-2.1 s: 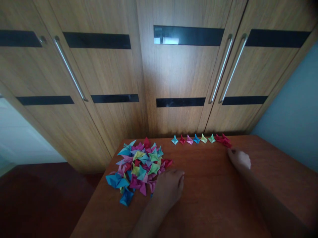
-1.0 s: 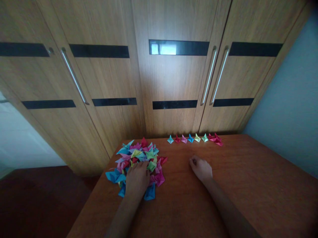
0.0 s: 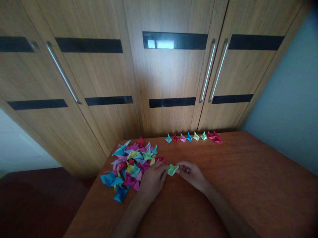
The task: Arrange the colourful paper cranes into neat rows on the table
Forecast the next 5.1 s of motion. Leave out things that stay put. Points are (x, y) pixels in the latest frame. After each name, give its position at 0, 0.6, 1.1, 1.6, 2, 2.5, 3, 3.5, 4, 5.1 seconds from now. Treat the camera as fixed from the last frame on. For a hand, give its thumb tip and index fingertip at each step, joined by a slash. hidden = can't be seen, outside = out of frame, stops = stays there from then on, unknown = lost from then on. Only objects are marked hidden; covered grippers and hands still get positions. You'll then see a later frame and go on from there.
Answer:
light green paper crane: (172, 170) (200, 145) (212, 142) stops
blue paper crane: (147, 197) (147, 197) (147, 197) (147, 197) (147, 197) (147, 197) (147, 197) (147, 197) (161, 170) (205, 143)
left hand: (165, 172)/(172, 169) (162, 171)/(168, 164) (166, 176)/(172, 171) (167, 177)/(173, 172) (166, 176)/(172, 171) (148, 171)/(153, 166) (143, 199)/(146, 191) (139, 204)/(146, 197) (153, 175)/(159, 169) (163, 169)/(169, 163)
right hand: (177, 171)/(175, 170) (204, 149)/(204, 150) (214, 146)/(217, 146) (212, 143)/(216, 144) (213, 145)/(215, 148) (191, 159)/(192, 161) (190, 160)/(191, 162) (190, 161)/(190, 162) (183, 164)/(182, 164) (208, 146)/(209, 147)

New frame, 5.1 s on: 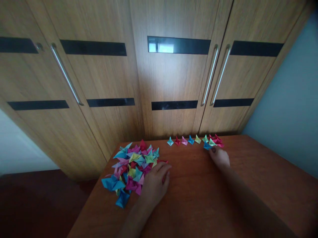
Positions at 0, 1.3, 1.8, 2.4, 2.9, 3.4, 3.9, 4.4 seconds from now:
pink paper crane: hidden hidden hidden (145, 177) (145, 177) (144, 174) (172, 167) (186, 159)
left hand: (167, 173)/(173, 167) (167, 175)/(173, 170) (165, 172)/(171, 167) (135, 179)/(137, 174) (141, 185)/(148, 180) (138, 178)/(141, 173) (164, 167)/(168, 165) (164, 172)/(170, 165)
right hand: (210, 150)/(211, 150) (205, 147)/(208, 147) (206, 149)/(208, 151) (193, 166)/(192, 168) (193, 167)/(192, 169) (193, 166)/(192, 168) (184, 169)/(182, 167) (192, 161)/(190, 161)

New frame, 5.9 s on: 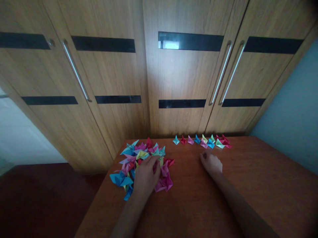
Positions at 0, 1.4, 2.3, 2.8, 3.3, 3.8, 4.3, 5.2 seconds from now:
magenta paper crane: (168, 183) (172, 183) (190, 173) (200, 146) (200, 145) (201, 143) (198, 144) (197, 145)
left hand: (159, 163)/(161, 158) (167, 194)/(172, 191) (182, 178)/(188, 177) (199, 148)/(198, 150) unknown
right hand: (201, 154)/(203, 157) (199, 161)/(198, 163) (195, 171)/(192, 170) (205, 165)/(202, 164) (205, 164)/(201, 163) (205, 164)/(202, 164) (200, 149)/(203, 152) (199, 150)/(201, 151)

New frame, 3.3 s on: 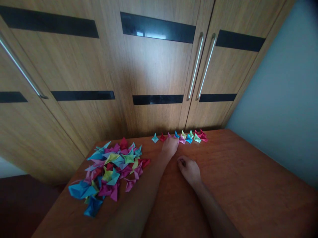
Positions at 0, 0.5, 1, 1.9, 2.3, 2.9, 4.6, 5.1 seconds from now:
pink paper crane: (126, 193) (126, 193) (126, 193) (126, 193) (126, 193) (131, 192) (170, 149) (170, 139)
right hand: (181, 162)/(178, 162) (180, 162)/(178, 162) (177, 147)/(181, 149) (177, 148)/(179, 149) (167, 164)/(167, 166) (168, 166)/(167, 168) (176, 156)/(174, 155) (175, 159)/(172, 159)

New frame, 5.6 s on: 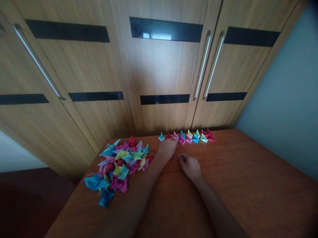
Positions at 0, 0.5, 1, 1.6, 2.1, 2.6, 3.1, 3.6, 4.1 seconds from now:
pink paper crane: (146, 165) (146, 165) (146, 165) (146, 166) (158, 155) (168, 144) stops
left hand: (177, 143)/(177, 143) (135, 171)/(139, 167) (122, 198)/(126, 192) (147, 178)/(150, 175) (154, 160)/(158, 160) (169, 145)/(169, 146) (168, 144)/(168, 146) (153, 156)/(156, 152) (156, 164)/(156, 158)
right hand: (181, 158)/(178, 158) (174, 165)/(171, 167) stops

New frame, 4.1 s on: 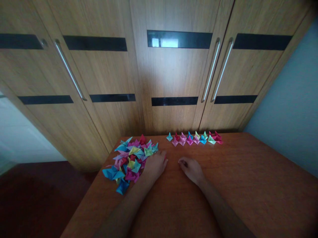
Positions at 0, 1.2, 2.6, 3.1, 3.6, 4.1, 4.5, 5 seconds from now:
red paper crane: hidden (169, 158) hidden (168, 143) stops
dark blue paper crane: (122, 187) (122, 187) (122, 187) (122, 187) (122, 187) (125, 189) (123, 185) (133, 182)
left hand: (166, 160)/(166, 155) (163, 156)/(169, 153) (170, 143)/(169, 143) (160, 158)/(161, 155) (115, 189)/(116, 182) (125, 194)/(124, 189) (121, 196)/(123, 192) (124, 192)/(127, 187)

